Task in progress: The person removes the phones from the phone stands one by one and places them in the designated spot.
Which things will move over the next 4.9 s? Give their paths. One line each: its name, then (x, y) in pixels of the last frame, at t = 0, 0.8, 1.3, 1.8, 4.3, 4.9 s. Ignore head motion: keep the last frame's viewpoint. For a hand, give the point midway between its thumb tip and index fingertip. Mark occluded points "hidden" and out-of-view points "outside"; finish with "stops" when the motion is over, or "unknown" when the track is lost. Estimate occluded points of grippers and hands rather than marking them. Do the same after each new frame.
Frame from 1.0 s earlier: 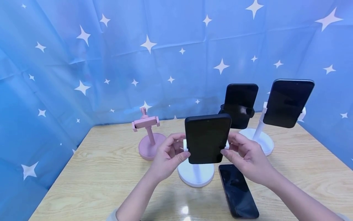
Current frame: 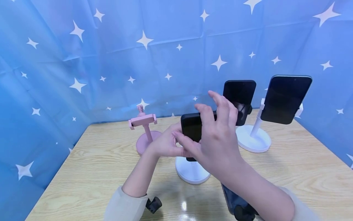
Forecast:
left hand: (203, 142) (200, 146) (201, 147) (201, 149) (205, 142) (205, 140)

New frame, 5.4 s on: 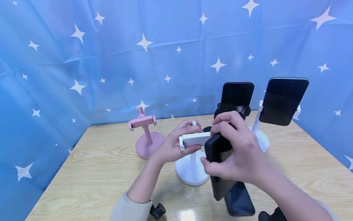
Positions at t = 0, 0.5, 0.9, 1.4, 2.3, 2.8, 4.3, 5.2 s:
large black smartphone: (222, 166) (255, 180) (263, 182) (262, 183) (263, 187) stops
white phone stand: (193, 157) (189, 146) (185, 133) (183, 128) stops
left hand: (205, 140) (200, 127) (197, 117) (194, 111) (192, 110) (192, 110) (190, 109) (188, 119)
right hand: (211, 149) (236, 151) (245, 159) (245, 158) (244, 164) stops

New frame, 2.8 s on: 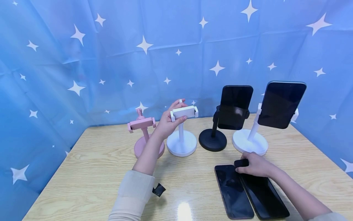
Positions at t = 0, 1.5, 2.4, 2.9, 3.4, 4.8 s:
left hand: (191, 112) (189, 111) (187, 121) (210, 134) (219, 127) (223, 109)
right hand: (243, 167) (244, 167) (243, 166) (238, 158) (245, 133) (249, 109)

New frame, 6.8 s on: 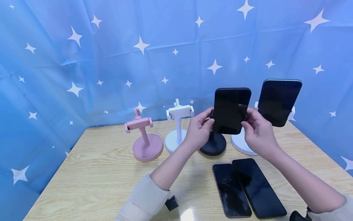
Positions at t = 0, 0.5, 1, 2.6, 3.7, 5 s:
black smartphone: (231, 110) (225, 121) (215, 133) (213, 147) (206, 145) (206, 145)
black phone stand: (212, 135) (207, 148) (196, 160) (192, 170) (189, 168) (189, 167)
left hand: (219, 113) (212, 123) (201, 137) (200, 148) (210, 152) (207, 155)
right hand: (246, 117) (242, 128) (232, 139) (229, 153) (193, 132) (201, 130)

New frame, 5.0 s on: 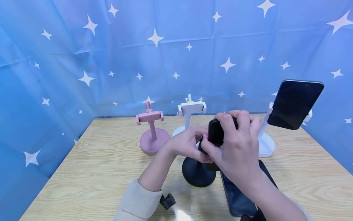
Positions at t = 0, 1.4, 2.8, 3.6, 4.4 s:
black smartphone: (222, 143) (222, 150) hidden (278, 167) (307, 189)
black phone stand: (200, 164) (199, 163) (201, 161) (205, 158) (215, 144)
left hand: (219, 153) (217, 155) (223, 149) (225, 145) (241, 127)
right hand: (217, 127) (218, 141) unknown

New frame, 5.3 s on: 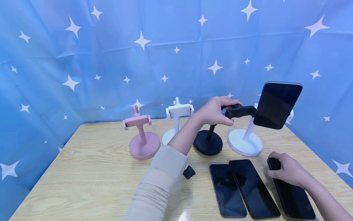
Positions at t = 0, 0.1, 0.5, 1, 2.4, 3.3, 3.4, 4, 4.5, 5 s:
black smartphone: (291, 190) (290, 190) (286, 187) (282, 187) (281, 191) stops
left hand: (241, 113) (242, 113) (240, 112) (236, 110) (231, 109) (228, 106) (226, 107) (222, 124) (256, 117) (263, 108)
right hand: (271, 167) (271, 167) (268, 167) (264, 168) (260, 169) (260, 167) (261, 167) (263, 166) (288, 128) (292, 118)

